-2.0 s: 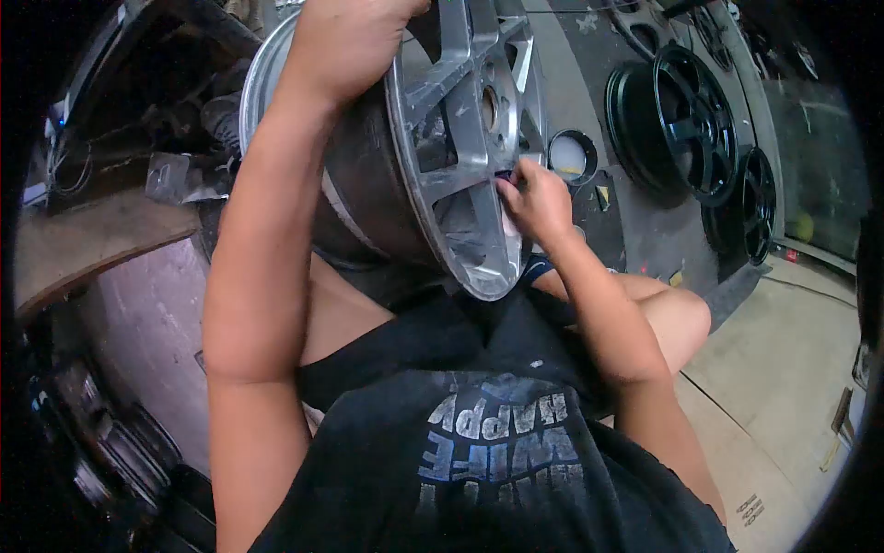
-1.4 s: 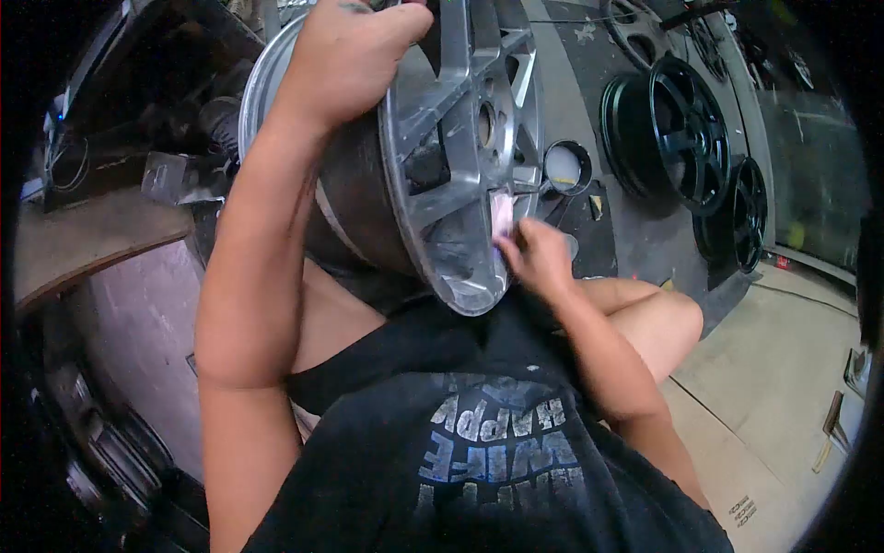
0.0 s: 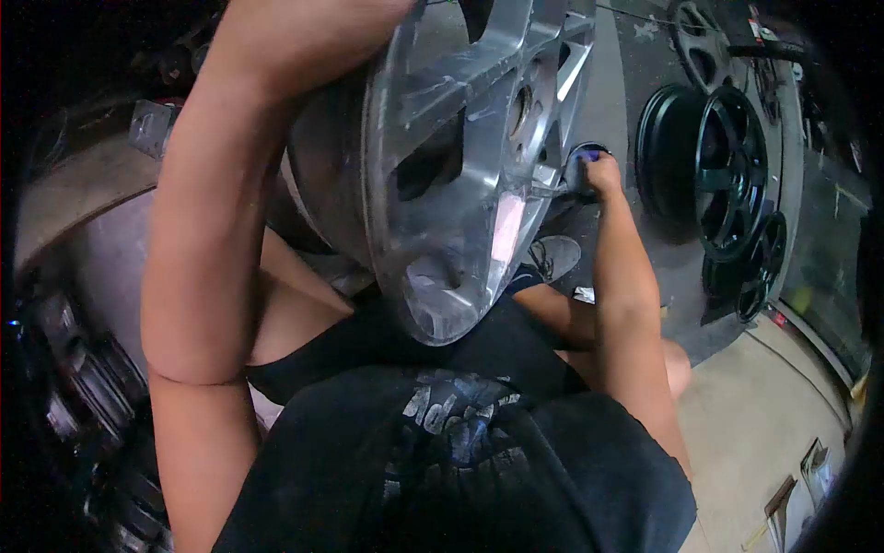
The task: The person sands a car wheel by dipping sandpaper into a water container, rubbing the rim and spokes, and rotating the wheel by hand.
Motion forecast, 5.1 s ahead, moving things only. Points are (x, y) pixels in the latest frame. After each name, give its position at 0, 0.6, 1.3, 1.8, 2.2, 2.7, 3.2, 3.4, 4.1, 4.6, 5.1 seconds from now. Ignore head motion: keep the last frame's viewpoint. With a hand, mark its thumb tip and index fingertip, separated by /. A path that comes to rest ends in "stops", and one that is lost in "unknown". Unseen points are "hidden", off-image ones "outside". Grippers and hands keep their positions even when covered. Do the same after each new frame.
silver alloy wheel: (435, 138) (398, 187) (412, 176) (420, 176) (426, 177) (416, 182) (391, 178) (357, 171) (304, 114) (341, 122) (298, 118)
purple sandpaper piece: (587, 158) (568, 201) (518, 299) (533, 266) (516, 297) (546, 236) (516, 266) (528, 218) hidden hidden hidden
right hand: (578, 160)/(588, 158) (521, 305)/(510, 291) (528, 304)/(524, 285) (530, 272)/(533, 257) (519, 302)/(516, 284) (532, 239)/(536, 232) (501, 256)/(518, 255) (508, 224)/(522, 221) (499, 231)/(503, 214) (493, 265)/(509, 239) (494, 250)/(501, 233)

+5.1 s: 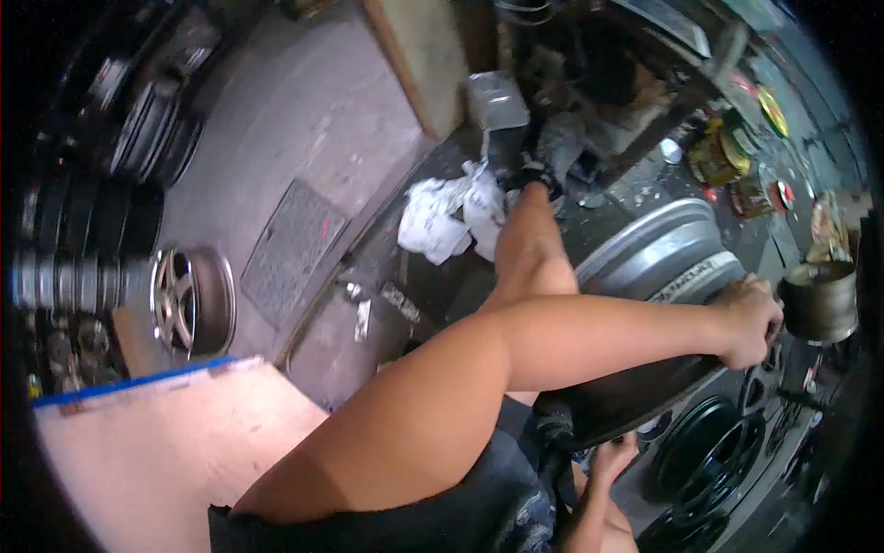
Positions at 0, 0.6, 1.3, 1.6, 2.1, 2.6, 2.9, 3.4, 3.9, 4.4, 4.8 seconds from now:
silver alloy wheel: (663, 297) (680, 305) (687, 321) (682, 319) (684, 317) (685, 368) (696, 380) (706, 392) (712, 398) (716, 391) (713, 390)
purple sandpaper piece: hidden (621, 430) (627, 429) (630, 429) (634, 428) (597, 444) (610, 439) (621, 432) (636, 420) (607, 442) (606, 442)
right hand: (609, 425)/(617, 419) (613, 426)/(618, 428) (628, 415)/(634, 419) (621, 423)/(626, 427) (625, 419)/(628, 423) (599, 434)/(604, 438) (610, 430)/(614, 435) (616, 427)/(621, 434) (631, 419)/(635, 422) (608, 433)/(615, 435) (607, 434)/(614, 435)

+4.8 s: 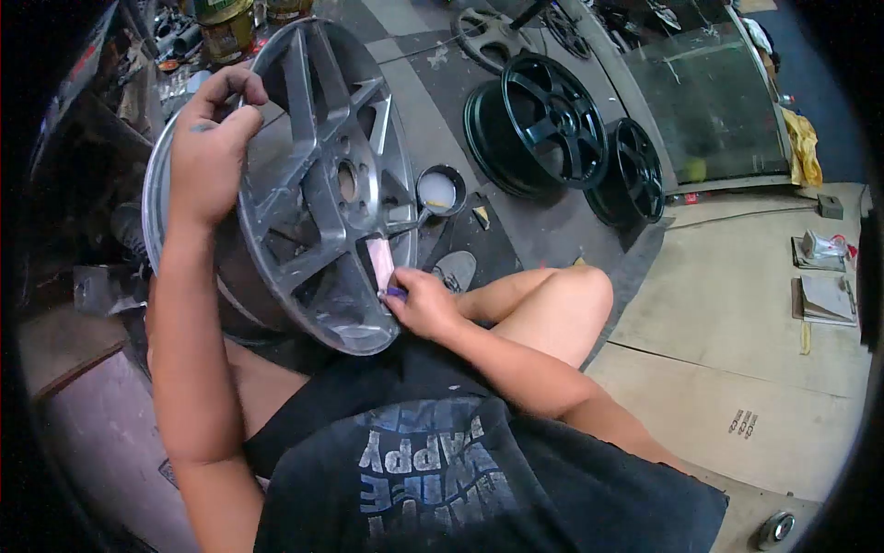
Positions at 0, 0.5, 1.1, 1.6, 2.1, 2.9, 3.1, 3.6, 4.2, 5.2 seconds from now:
silver alloy wheel: (297, 194) (310, 192) (310, 185) (268, 225) (298, 216) (326, 208) (323, 205) (337, 194) (358, 193) (318, 189)
purple sandpaper piece: (395, 292) (387, 266) (392, 275) (408, 298) (416, 222) (411, 247) (407, 254) (411, 243) (418, 215) (458, 192)
left hand: (247, 111)/(253, 97) (249, 115)/(259, 98) (255, 107)/(266, 90) (274, 104)/(277, 94) (261, 114)/(267, 100) (224, 120)/(237, 91) (222, 123)/(233, 96) (230, 101)/(246, 78) (297, 71)/(313, 59) (245, 92)/(257, 75)
right hand: (384, 290)/(393, 279) (378, 271)/(388, 262) (380, 272)/(393, 263) (396, 298)/(411, 295) (411, 227)/(413, 214) (389, 265)/(408, 242) (390, 277)/(405, 252) (388, 255)/(407, 246) (409, 220)/(413, 213) (450, 195)/(451, 190)

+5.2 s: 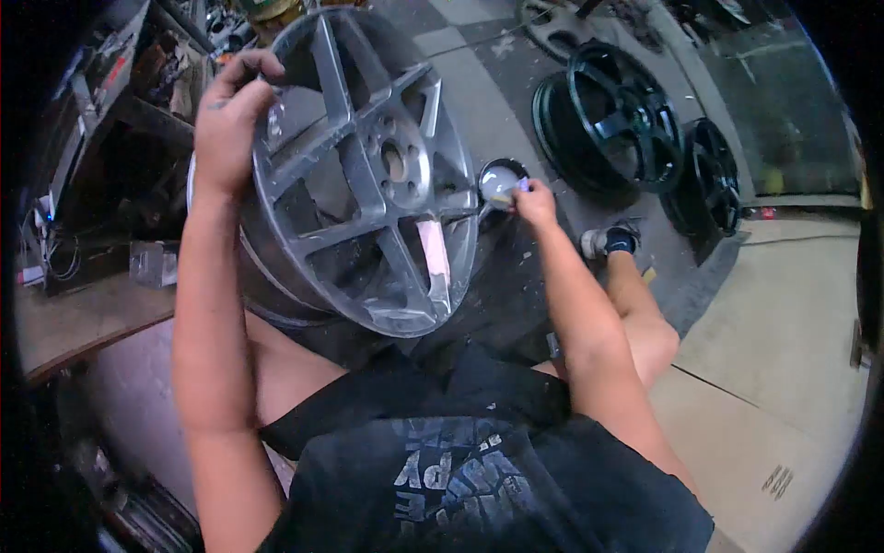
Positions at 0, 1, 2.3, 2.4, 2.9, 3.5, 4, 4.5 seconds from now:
silver alloy wheel: (345, 180) (310, 207) (320, 195) (316, 202) (295, 212) (309, 211) (310, 200) (307, 201)
purple sandpaper piece: (522, 187) (489, 207) (444, 260) (432, 223) (443, 250) (440, 237) (441, 236) (451, 278)
left hand: (265, 88)/(276, 71) (279, 69)/(288, 59) (291, 67)/(298, 58) (290, 70)/(296, 63) (287, 73)/(291, 67) (288, 81)/(290, 74) (281, 84)/(283, 77) (274, 89)/(275, 80)
right hand: (513, 190)/(515, 185) (481, 203)/(478, 200) (432, 261)/(439, 255) (426, 234)/(435, 228) (431, 251)/(438, 245) (430, 247)/(437, 242) (431, 245)/(438, 241) (434, 269)/(440, 265)

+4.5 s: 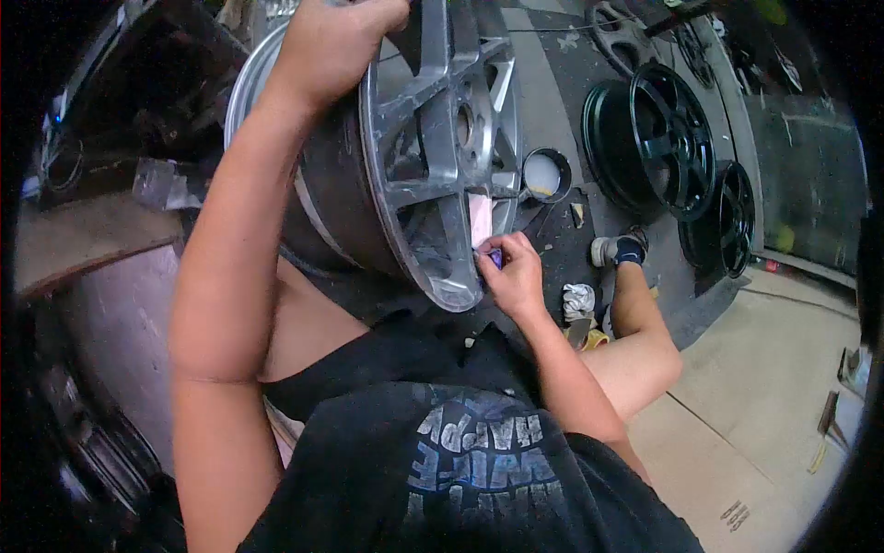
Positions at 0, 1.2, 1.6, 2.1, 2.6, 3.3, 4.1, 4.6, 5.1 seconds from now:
silver alloy wheel: (394, 145) (406, 141) (437, 125) (427, 136) (366, 162) (388, 175) (386, 165) (417, 150) (428, 132)
purple sandpaper piece: (495, 257) (500, 258) (499, 259) (501, 210) (503, 217) (491, 204) (487, 200) (493, 241) (489, 249)
left hand: (392, 12)/(395, 2) (393, 12)/(393, 5) (401, 11)/(412, 1) (386, 12)/outside (406, 10)/outside (390, 12)/(395, 7) (394, 20)/(393, 8) (390, 18)/(390, 8) (417, 16)/(415, 1)
right hand: (480, 245)/(486, 241) (485, 248)/(494, 246) (487, 249)/(494, 248) (489, 210)/(500, 211) (485, 212)/(500, 216) (474, 208)/(495, 219) (472, 205)/(499, 215) (480, 232)/(506, 241) (484, 245)/(509, 254)

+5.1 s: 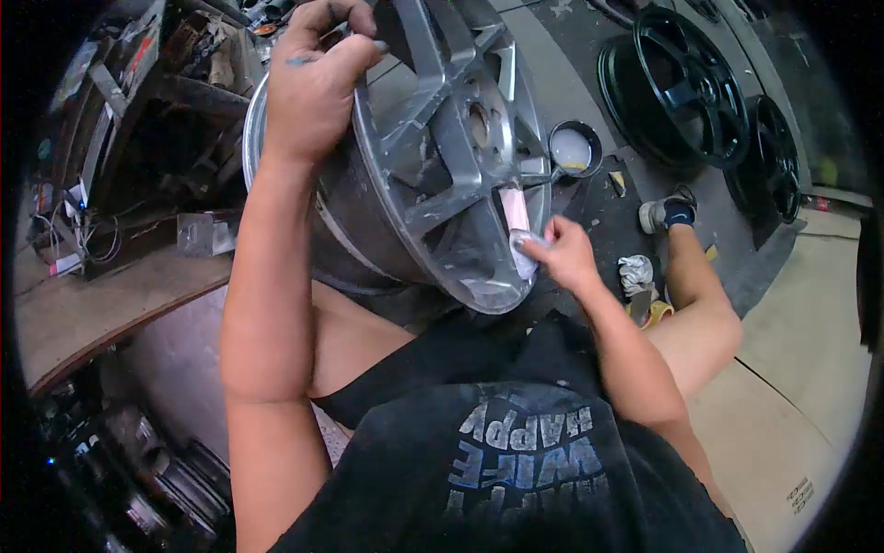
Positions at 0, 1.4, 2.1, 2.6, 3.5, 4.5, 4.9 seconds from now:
silver alloy wheel: (414, 152) (389, 160) (388, 175) (392, 180) (407, 162) (424, 151) (435, 156)
purple sandpaper piece: (526, 241) (570, 145) (536, 235) (522, 194) (529, 234) (516, 192) (517, 192)
left hand: (364, 44)/(356, 30) (354, 35)/(354, 28) (366, 31)/(364, 23) (361, 35)/(360, 28) (344, 42)/(340, 35) (346, 38)/(348, 25) (331, 46)/(340, 28)
right hand: (519, 238)/(548, 242) (571, 145)/(571, 139) (514, 230)/(524, 225) (507, 201)/(517, 199) (513, 229)/(521, 222) (510, 202)/(518, 194) (509, 200)/(520, 194)

